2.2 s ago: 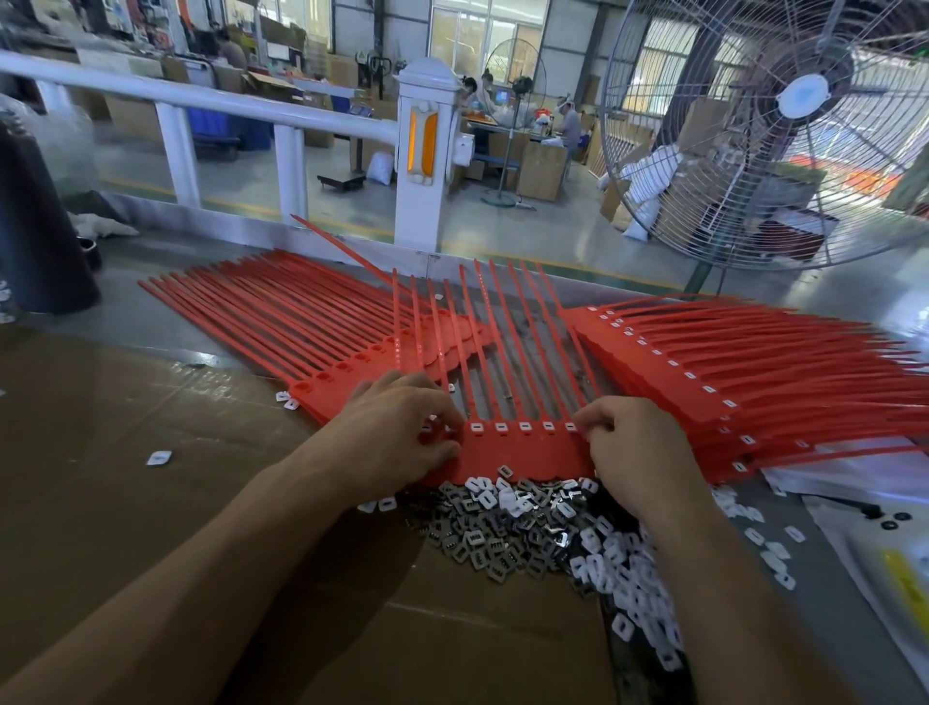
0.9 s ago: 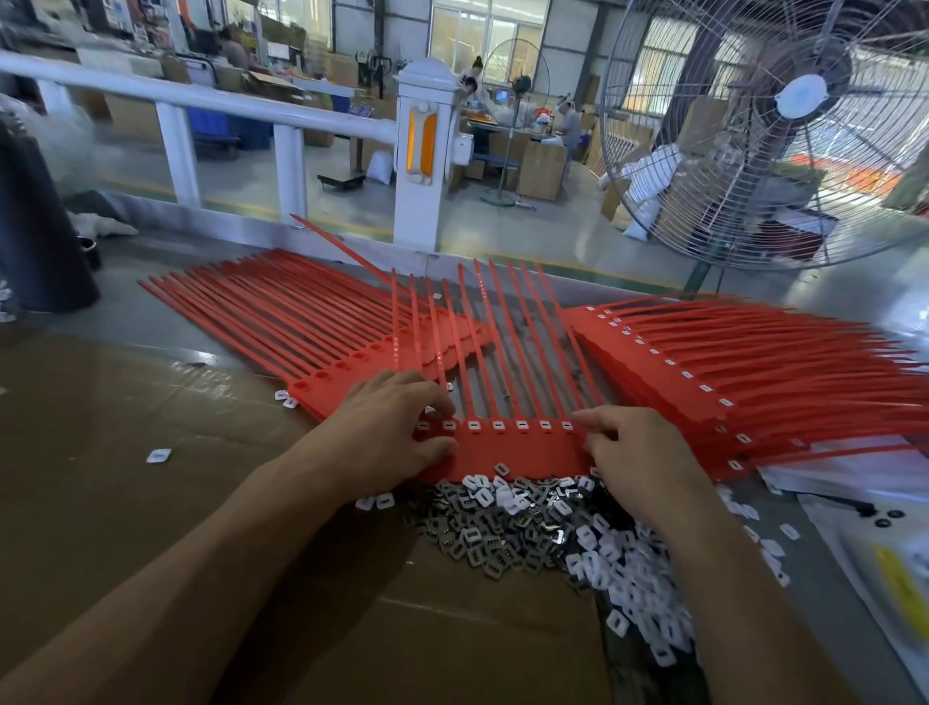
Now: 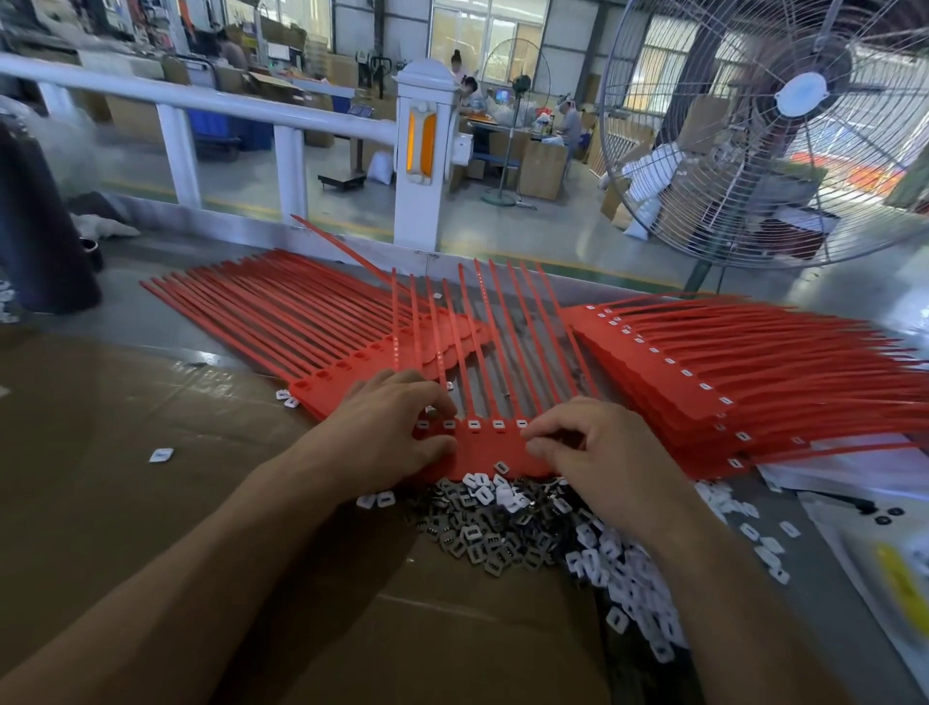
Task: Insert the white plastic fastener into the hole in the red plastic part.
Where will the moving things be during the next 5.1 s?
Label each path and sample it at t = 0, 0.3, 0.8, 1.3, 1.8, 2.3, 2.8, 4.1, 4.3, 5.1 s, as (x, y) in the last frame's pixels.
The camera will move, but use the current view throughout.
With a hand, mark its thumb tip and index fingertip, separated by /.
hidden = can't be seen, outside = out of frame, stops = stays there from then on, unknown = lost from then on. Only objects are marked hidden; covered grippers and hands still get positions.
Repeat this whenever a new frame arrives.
white plastic fastener: hidden (499, 482) (497, 480) (531, 426) (593, 415) (604, 403) (583, 413) (572, 413) (586, 418) (574, 430)
left hand: (460, 438)/(461, 403) (459, 435)/(460, 403) (459, 435)/(460, 403) (476, 457)/(464, 401) (468, 445)/(464, 397) (464, 411)/(463, 371) (451, 422)/(452, 400) (452, 420)/(462, 402) (452, 423)/(460, 393) (455, 427)/(458, 402)
right hand: (526, 443)/(516, 434) (495, 492)/(497, 479) (497, 480)/(505, 479) (532, 431)/(525, 418) (592, 411)/(589, 404) (598, 401)/(601, 396) (582, 410)/(580, 407) (574, 412)/(567, 401) (588, 415)/(582, 406) (576, 426)/(567, 417)

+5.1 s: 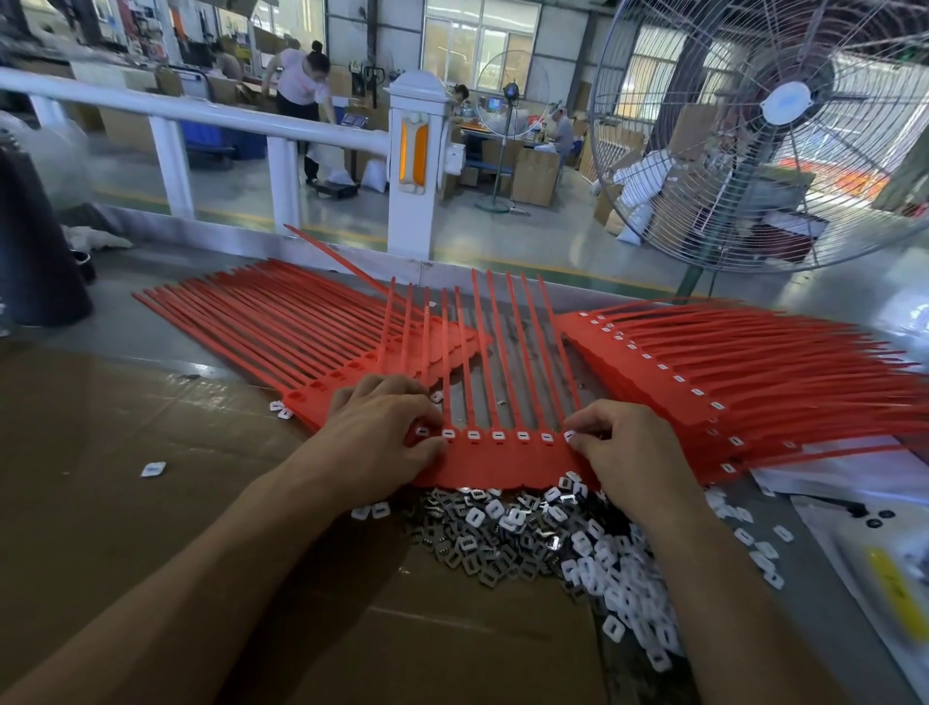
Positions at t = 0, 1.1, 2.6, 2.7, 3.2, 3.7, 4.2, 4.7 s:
right hand: (571, 433)/(561, 424) (570, 432)/(562, 424) (593, 444)/(568, 442) (592, 443)/(569, 440) (601, 436)/(570, 427) (599, 444)/(564, 433) (570, 455)/(572, 462) (562, 448)/(567, 452)

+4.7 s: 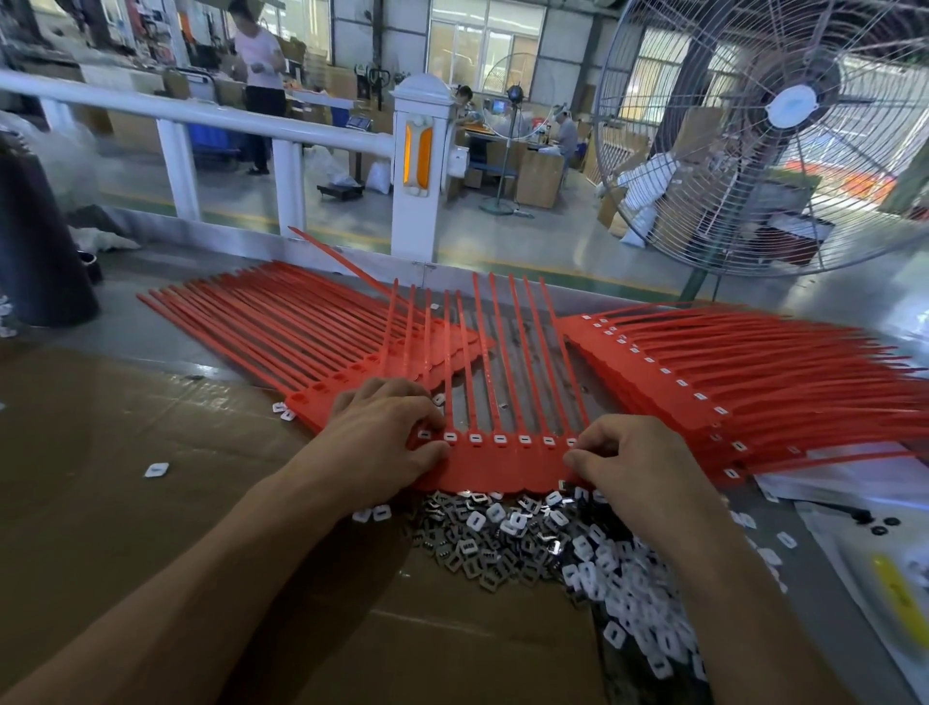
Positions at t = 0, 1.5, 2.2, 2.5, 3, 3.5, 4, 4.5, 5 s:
white plastic fastener: hidden (515, 428) (494, 428) (493, 426) (538, 425) (544, 431) (533, 434) (602, 414) (609, 430)
left hand: (453, 440)/(453, 409) (472, 422)/(476, 417) (491, 426)/(490, 430) (485, 424)/(488, 429) (466, 465)/(464, 426) (463, 478)/(474, 421) (478, 482)/(482, 421) stops
right hand: (564, 452)/(569, 457) (507, 437)/(505, 425) (491, 434)/(479, 410) (490, 433)/(479, 412) (539, 420)/(536, 416) (546, 426)/(542, 424) (534, 432)/(531, 428) (599, 411)/(596, 404) (609, 426)/(604, 418)

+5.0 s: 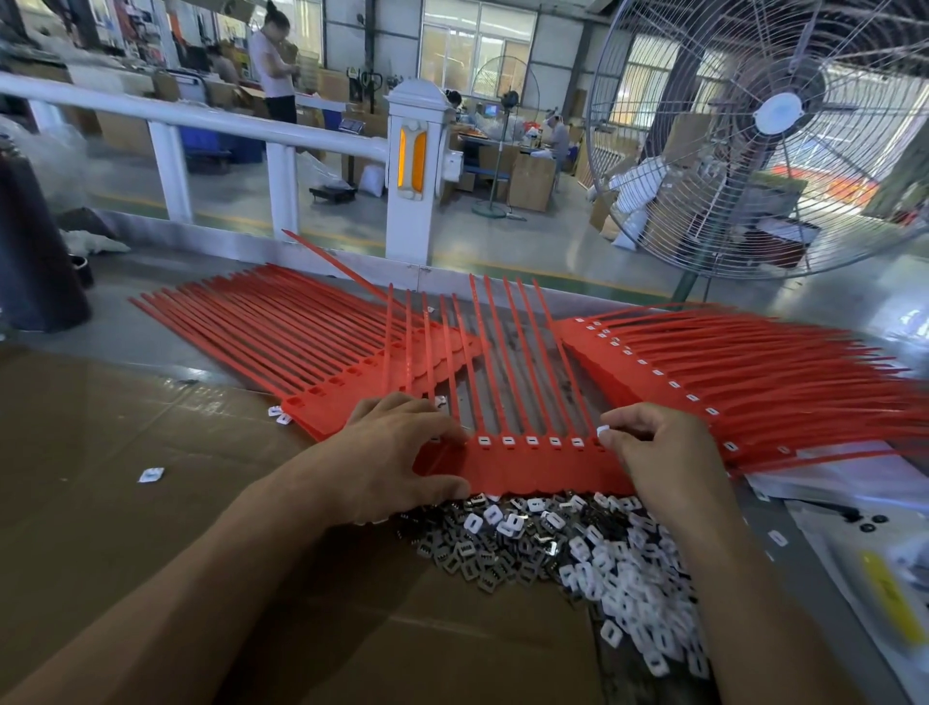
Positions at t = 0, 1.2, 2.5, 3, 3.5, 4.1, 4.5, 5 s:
red plastic seal strip: (489, 461) (489, 459) (489, 462) (487, 462) (490, 461) (497, 455) (509, 426) (545, 378)
white plastic fastener: (578, 442) (578, 442) (578, 442) (578, 442) (577, 433) (581, 415) (601, 399) (643, 379)
white plastic fastener: (602, 432) (598, 440) (596, 442) hidden hidden (606, 404) (628, 392) (672, 381)
left hand: (472, 483)/(475, 425) (472, 482)/(475, 425) (455, 447)/(454, 422) (405, 424)/(361, 436) (407, 398)/(386, 409) (406, 378)/(401, 383) (406, 353)/(403, 356) (430, 366)/(429, 332)
right hand: (603, 428)/(598, 420) (622, 440)/(607, 419) (626, 456)/(595, 449) (598, 431)/(601, 444) (598, 415)/(605, 409) (581, 415)/(570, 412) (598, 407)/(586, 399) (639, 392)/(631, 376)

